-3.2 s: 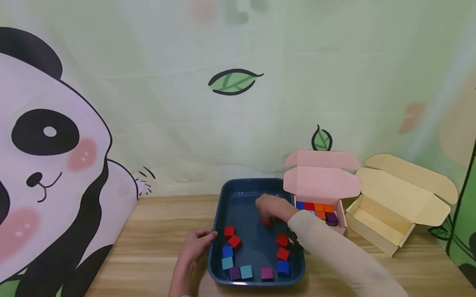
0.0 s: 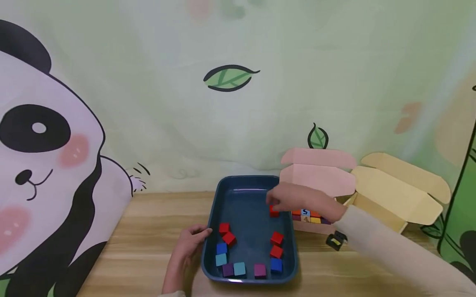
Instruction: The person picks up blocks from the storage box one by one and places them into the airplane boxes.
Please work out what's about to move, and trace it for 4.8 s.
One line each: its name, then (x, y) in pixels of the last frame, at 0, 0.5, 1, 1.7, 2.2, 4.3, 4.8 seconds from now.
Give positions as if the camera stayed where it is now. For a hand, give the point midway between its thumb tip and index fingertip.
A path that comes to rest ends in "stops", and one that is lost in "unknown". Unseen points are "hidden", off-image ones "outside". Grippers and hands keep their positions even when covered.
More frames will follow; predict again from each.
red cube block: (224, 229) (224, 229) (224, 229) (223, 229) (231, 219) hidden hidden
right hand: (266, 203) (226, 218) (221, 219) (222, 228) (227, 216) unknown

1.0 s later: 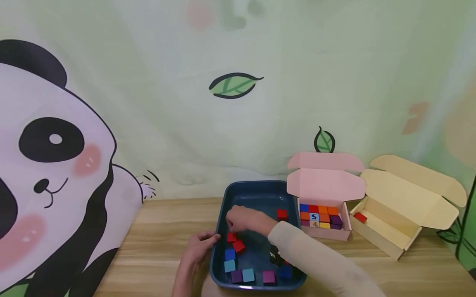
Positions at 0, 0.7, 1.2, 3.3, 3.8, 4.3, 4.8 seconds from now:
red cube block: (232, 237) (231, 234) (239, 224) hidden hidden hidden (361, 216)

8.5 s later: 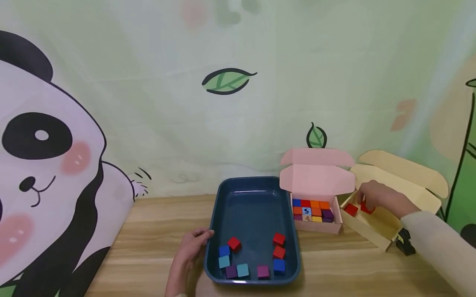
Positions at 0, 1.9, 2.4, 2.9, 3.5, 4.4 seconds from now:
red cube block: (367, 207) (356, 203) stops
right hand: (352, 202) (346, 199) (345, 202) (327, 200) (241, 230) (234, 233)

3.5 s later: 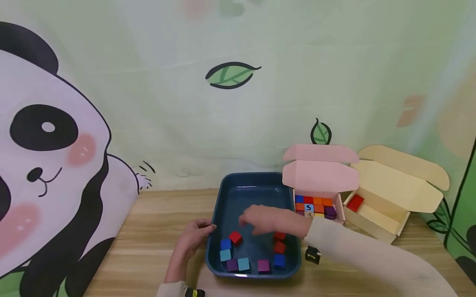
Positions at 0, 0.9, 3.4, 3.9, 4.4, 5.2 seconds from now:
red cube block: (236, 238) (239, 233) (361, 213) stops
right hand: (243, 225) (235, 228) (350, 208) (347, 210) (320, 196) (271, 229)

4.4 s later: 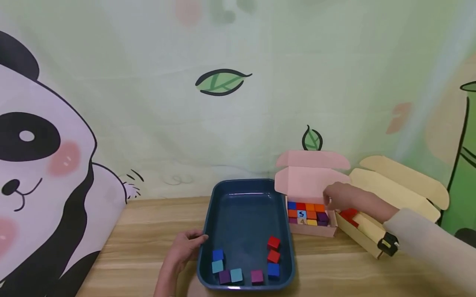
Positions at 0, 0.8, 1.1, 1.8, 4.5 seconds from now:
red cube block: (274, 243) (272, 244) (272, 244) (268, 228) hidden
right hand: (313, 203) (264, 237) (263, 239) (264, 225) unknown

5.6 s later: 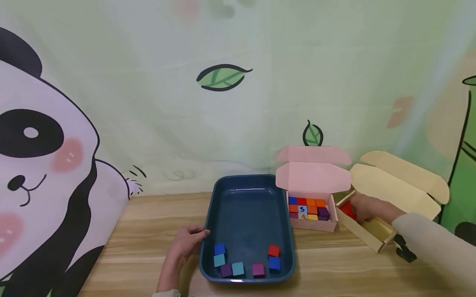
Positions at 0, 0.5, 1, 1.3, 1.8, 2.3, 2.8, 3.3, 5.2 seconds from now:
red cube block: (274, 251) (274, 251) (274, 251) (274, 251) (273, 247) (273, 243) (273, 240) (300, 208) hidden
right hand: (345, 212) (324, 202) (275, 224) (265, 246) (264, 250) (265, 249) (268, 235) (291, 207) unknown

